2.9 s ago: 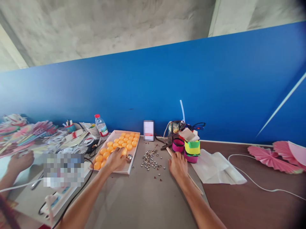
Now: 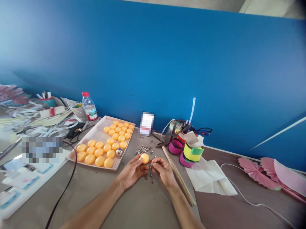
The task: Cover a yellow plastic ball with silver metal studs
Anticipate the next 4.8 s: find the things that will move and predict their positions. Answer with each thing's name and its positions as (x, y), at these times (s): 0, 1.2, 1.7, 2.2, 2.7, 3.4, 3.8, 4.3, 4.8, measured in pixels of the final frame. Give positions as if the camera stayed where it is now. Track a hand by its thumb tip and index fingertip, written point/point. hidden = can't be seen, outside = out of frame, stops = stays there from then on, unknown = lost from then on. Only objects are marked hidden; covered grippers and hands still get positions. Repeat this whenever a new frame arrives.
yellow plastic ball: (144, 158) (144, 161) (145, 161) (143, 160) (142, 159) (146, 161) (148, 164) (149, 165) (147, 162)
left hand: (143, 158)/(145, 157) (141, 158)/(145, 161) (142, 161)/(146, 157) (138, 154)/(148, 157) (137, 153)/(146, 159) (144, 163)/(147, 152) (149, 169)/(149, 159) (152, 171)/(150, 163) (145, 162)/(146, 154)

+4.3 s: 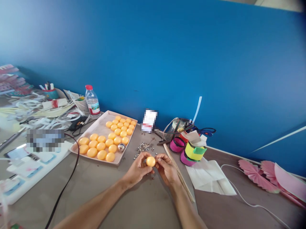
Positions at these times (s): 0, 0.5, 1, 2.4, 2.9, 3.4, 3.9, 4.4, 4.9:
yellow plastic ball: (151, 162) (149, 158) (148, 157) (149, 158) (149, 158) (149, 159) (149, 159) (144, 153) (145, 155)
left hand: (154, 168)/(152, 159) (147, 158)/(148, 150) (148, 158)/(148, 150) (149, 160)/(149, 153) (149, 161)/(149, 154) (150, 163)/(150, 156) (150, 162)/(149, 155) (146, 154)/(143, 151) (147, 156)/(145, 152)
right hand: (158, 160)/(159, 159) (158, 160)/(158, 159) (157, 160)/(158, 160) (154, 161)/(155, 162) (154, 161)/(155, 162) (153, 162)/(155, 161) (154, 159)/(156, 162) (156, 163)/(150, 160) (157, 162)/(154, 165)

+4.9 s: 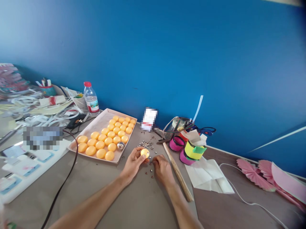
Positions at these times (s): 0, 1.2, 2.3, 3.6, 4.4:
left hand: (146, 155)/(144, 150) (149, 159)/(149, 151) (149, 160)/(149, 153) (149, 159)/(149, 153) (147, 157)/(148, 150)

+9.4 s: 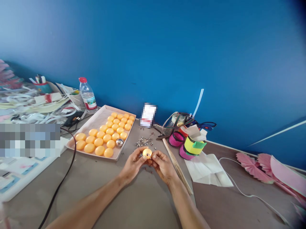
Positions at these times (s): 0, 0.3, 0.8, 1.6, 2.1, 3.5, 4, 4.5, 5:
right hand: (153, 156)/(154, 158) (152, 156)/(155, 159) (156, 154)/(154, 153) (153, 158)/(148, 156) (154, 157)/(150, 160) (152, 155)/(153, 155) (151, 156)/(152, 157) (151, 155)/(153, 159) (157, 158)/(153, 152)

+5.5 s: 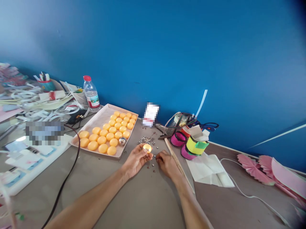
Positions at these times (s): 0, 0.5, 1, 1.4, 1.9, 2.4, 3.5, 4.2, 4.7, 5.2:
silver metal stud: hidden (159, 152) (155, 153) (154, 154) (153, 154) (153, 156) hidden hidden hidden hidden
right hand: (160, 160)/(157, 160) (160, 152)/(161, 152) (156, 155)/(157, 154) (155, 154)/(157, 154) (154, 155)/(155, 155) (154, 155)/(156, 156) (158, 157)/(153, 153) (158, 152)/(158, 153) stops

